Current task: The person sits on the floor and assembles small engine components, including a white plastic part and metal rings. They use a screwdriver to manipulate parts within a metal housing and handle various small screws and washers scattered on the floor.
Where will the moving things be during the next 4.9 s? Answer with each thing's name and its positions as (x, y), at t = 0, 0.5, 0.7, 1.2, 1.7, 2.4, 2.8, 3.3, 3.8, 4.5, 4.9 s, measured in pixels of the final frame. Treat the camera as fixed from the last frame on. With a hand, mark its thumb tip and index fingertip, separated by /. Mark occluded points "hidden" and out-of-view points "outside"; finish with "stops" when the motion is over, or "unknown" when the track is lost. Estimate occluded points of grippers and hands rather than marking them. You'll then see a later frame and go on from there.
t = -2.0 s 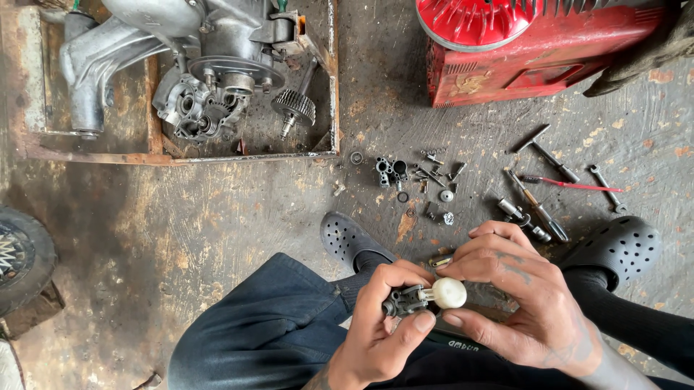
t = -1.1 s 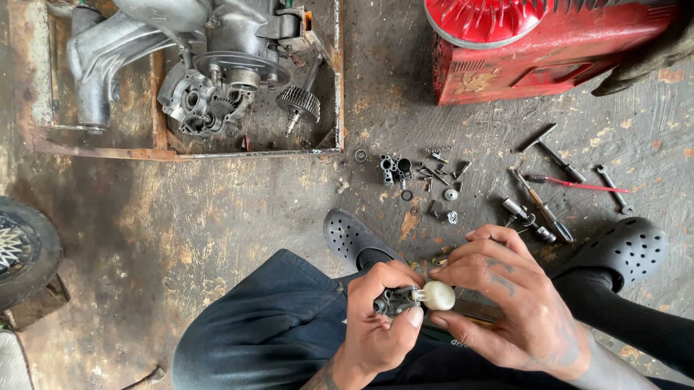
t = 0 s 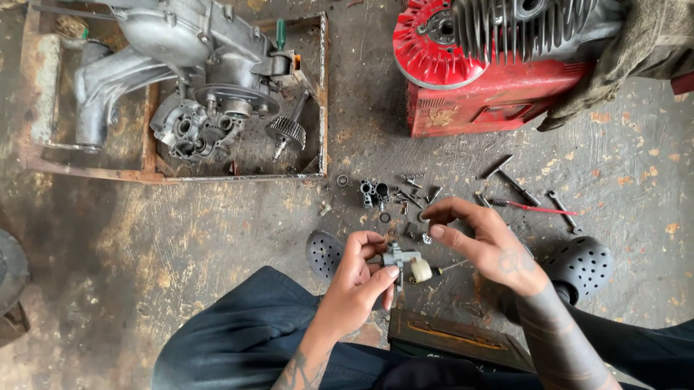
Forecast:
carburetor cover with white plastic float: (404, 262) (404, 271) (427, 231) (465, 195) (428, 199) (407, 183) (406, 186) (400, 186) (398, 187) (395, 191) (440, 168)
left hand: (392, 272)/(387, 242) (390, 249)/(382, 243) (384, 243)/(383, 232) (351, 205)/(351, 204) (341, 207)/(331, 204) (343, 217)/(335, 214) (343, 218)/(335, 216) (346, 218)/(337, 216) (347, 218)/(339, 216) (366, 223)/(353, 216) (370, 223)/(357, 217)
right hand: (437, 239)/(424, 221) (413, 252)/(402, 248) (439, 216)/(423, 210) (459, 210)/(450, 183) (426, 202)/(426, 200) (400, 191)/(408, 179) (400, 193)/(410, 178) (397, 194)/(399, 174) (395, 194)/(402, 173) (394, 200)/(398, 181) (435, 179)/(446, 166)

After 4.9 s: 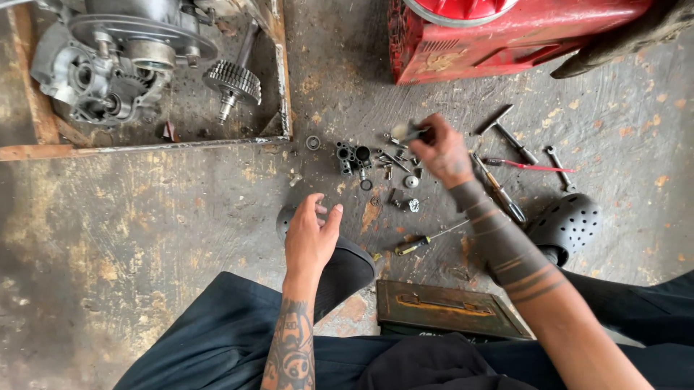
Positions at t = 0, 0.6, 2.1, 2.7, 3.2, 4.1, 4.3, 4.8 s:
carburetor cover with white plastic float: (412, 132) (459, 136) stops
left hand: (339, 209)/(323, 199) (339, 213)/(323, 201) (351, 214)/(335, 205) (350, 220)/(335, 208) stops
right hand: (407, 146)/(418, 129) (467, 146)/(476, 130) (391, 178)/(390, 166) (396, 180)/(394, 171) (398, 185)/(397, 171) (373, 168)/(368, 162) (367, 166)/(363, 164) (360, 166)/(359, 163)

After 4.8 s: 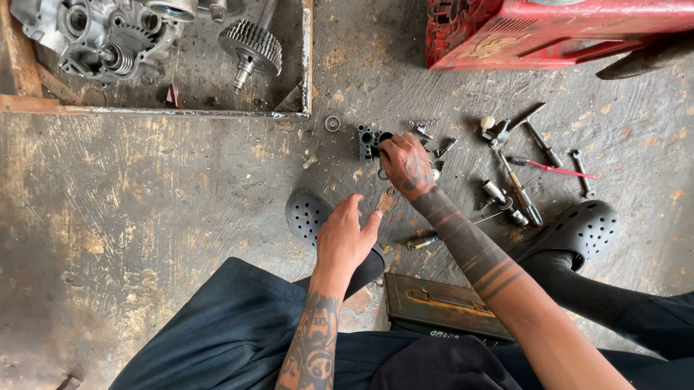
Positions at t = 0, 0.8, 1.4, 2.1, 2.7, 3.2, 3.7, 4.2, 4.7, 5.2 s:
gray metal carburetor body: (371, 143) (369, 145) (342, 196) (339, 212) (418, 299) (455, 296) (582, 302) (613, 308) (582, 257) (516, 186)
long screwdriver with black and yellow handle: (432, 238) (432, 238) (432, 238) (455, 216) outside hidden hidden outside hidden hidden
left hand: (378, 215)/(360, 201) (379, 220)/(361, 205) (309, 186)/(339, 168) (303, 198)/(347, 179) outside/(437, 257) unknown
right hand: (384, 153)/(383, 149) (378, 154)/(387, 133) (371, 216)/(374, 179) (419, 232)/(411, 223) outside unknown

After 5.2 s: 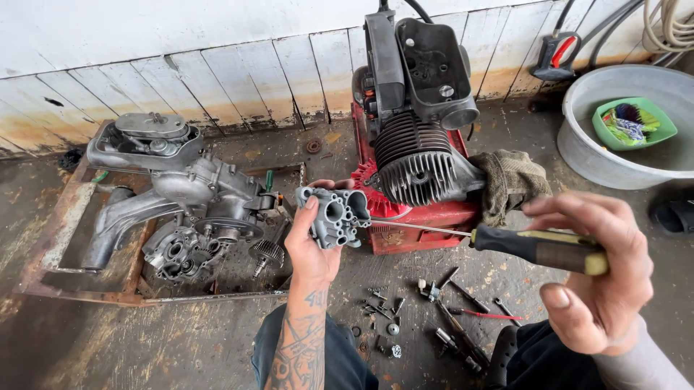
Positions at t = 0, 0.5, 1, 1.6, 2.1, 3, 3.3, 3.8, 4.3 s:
long screwdriver with black and yellow handle: (493, 238) (504, 245) (494, 246) (494, 246) (495, 253) (490, 233) (489, 248) (493, 241) (478, 243)
left hand: (315, 204)/(330, 184) (323, 205)/(337, 185) (315, 202)/(333, 184) (318, 205)/(336, 188) (318, 208)/(337, 189) (315, 205)/(335, 191) (318, 207)/(336, 191) (327, 206)/(343, 190) (328, 210)/(338, 195)
right hand: (549, 282)/(576, 203) (561, 280)/(641, 191) (553, 270)/(588, 207) (552, 274)/(568, 208) (556, 270)/(585, 220) (530, 274)/(534, 216) (519, 286)/(536, 227) (523, 275)/(533, 227) (501, 266)/(494, 236)

